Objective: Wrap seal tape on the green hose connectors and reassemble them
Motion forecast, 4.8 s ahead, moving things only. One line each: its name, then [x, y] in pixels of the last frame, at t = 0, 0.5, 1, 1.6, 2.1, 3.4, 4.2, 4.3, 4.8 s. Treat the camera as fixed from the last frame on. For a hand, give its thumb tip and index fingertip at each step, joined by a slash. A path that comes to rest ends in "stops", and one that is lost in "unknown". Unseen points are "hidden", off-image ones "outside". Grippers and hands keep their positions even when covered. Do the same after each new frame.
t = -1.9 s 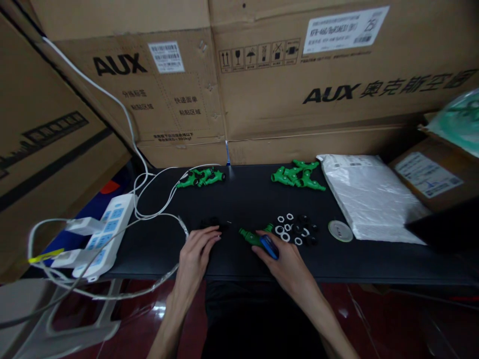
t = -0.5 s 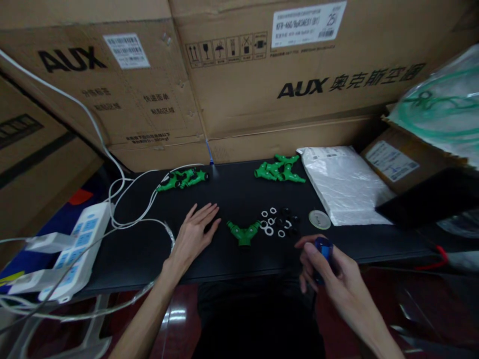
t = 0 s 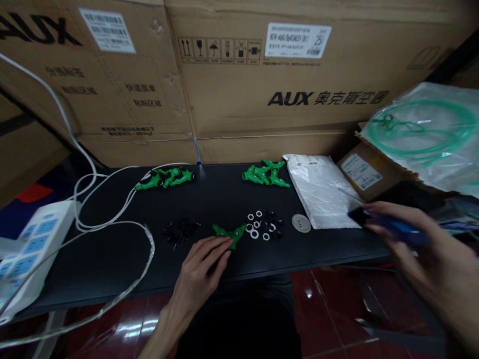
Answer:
blue-handled screwdriver: [383, 221] [321, 216] stops
green Y-shaped hose connector: [230, 235] [230, 235] [230, 235] [219, 234] [223, 237] [221, 230] [222, 230] [222, 232] [225, 239]
black connector cap: [230, 249] [230, 249] hidden hidden [214, 244] hidden hidden hidden [250, 206]
left hand: [225, 253]/[234, 242] [206, 234]/[213, 225] [202, 235]/[206, 226] [214, 246]/[213, 236] [222, 248]/[214, 235] [198, 246]/[199, 246] [236, 257]/[238, 253] [241, 253]/[242, 252] [259, 217]/[252, 202]
right hand: [364, 236]/[351, 219] [339, 244]/[325, 224] [230, 259]/[223, 228] [220, 256]/[213, 227] [218, 253]/[212, 232] [220, 245]/[212, 228] [238, 259]/[229, 245] [243, 254]/[234, 242] [284, 222]/[286, 205]

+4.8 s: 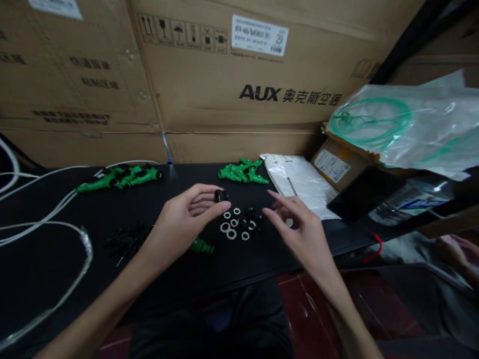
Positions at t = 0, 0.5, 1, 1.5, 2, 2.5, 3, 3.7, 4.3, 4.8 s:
black connector cap: [221, 196] [220, 194] [219, 195] [212, 191] [212, 191] [214, 191] [214, 192] [216, 196] [212, 187] [218, 187]
white ring washer: hidden [221, 194] [219, 194] [214, 191] [213, 190] [214, 190] [215, 192] [217, 195] [213, 186] [217, 187]
round silver lid: [289, 222] [281, 217] [280, 215] [236, 183] [232, 180] [232, 182] [233, 185] [232, 187] [234, 179] [230, 180]
left hand: [231, 206]/[224, 193] [224, 203]/[223, 183] [222, 205]/[224, 188] [218, 198]/[221, 182] [220, 199]/[217, 185] [220, 199]/[216, 183] [219, 201]/[217, 185] [218, 204]/[219, 190] [217, 197]/[215, 181] [220, 198]/[220, 178]
right hand: [263, 215]/[264, 197] [276, 222]/[282, 216] [271, 218]/[284, 209] [229, 187]/[234, 188] [224, 185]/[229, 189] [221, 188]/[228, 194] [224, 191]/[228, 195] [224, 194]/[227, 199] [223, 186]/[227, 189] [225, 181]/[224, 182]

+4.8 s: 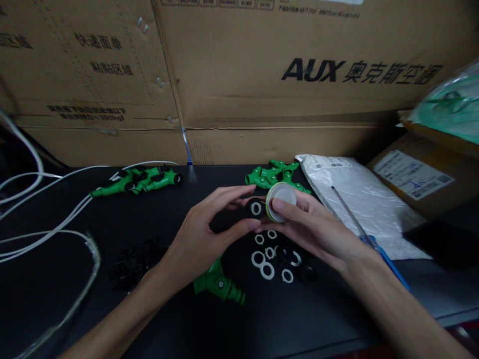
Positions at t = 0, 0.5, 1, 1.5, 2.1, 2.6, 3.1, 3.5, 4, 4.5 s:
green Y-shaped hose connector: [217, 282] [217, 282] [217, 282] [217, 282] [217, 282] [214, 275] [218, 232] [231, 229] [224, 224] [224, 227]
black connector cap: [256, 207] [255, 213] [263, 214] hidden hidden hidden hidden hidden hidden hidden
white ring washer: [256, 208] [253, 212] [249, 209] [252, 242] stops
round silver lid: [281, 202] [276, 208] [287, 206] [293, 232] [291, 234] [296, 215] [269, 204] [257, 210] [261, 210] [261, 213]
left hand: [257, 222]/[258, 193] [257, 221]/[257, 217] [256, 220]/[252, 218] [254, 244]/[259, 242] [251, 222]/[257, 223] [205, 295]/[207, 260] [222, 227]/[228, 208] [236, 236]/[241, 214] [233, 232]/[234, 209] [238, 239]/[233, 216]
right hand: [270, 201]/[266, 199] [260, 213]/[249, 202] [273, 213]/[261, 206] [281, 243]/[280, 249] [276, 249]/[277, 250] [282, 227]/[283, 230] [256, 215]/[260, 221] [240, 218]/[242, 219] [242, 220]/[246, 224] [240, 226]/[245, 228]

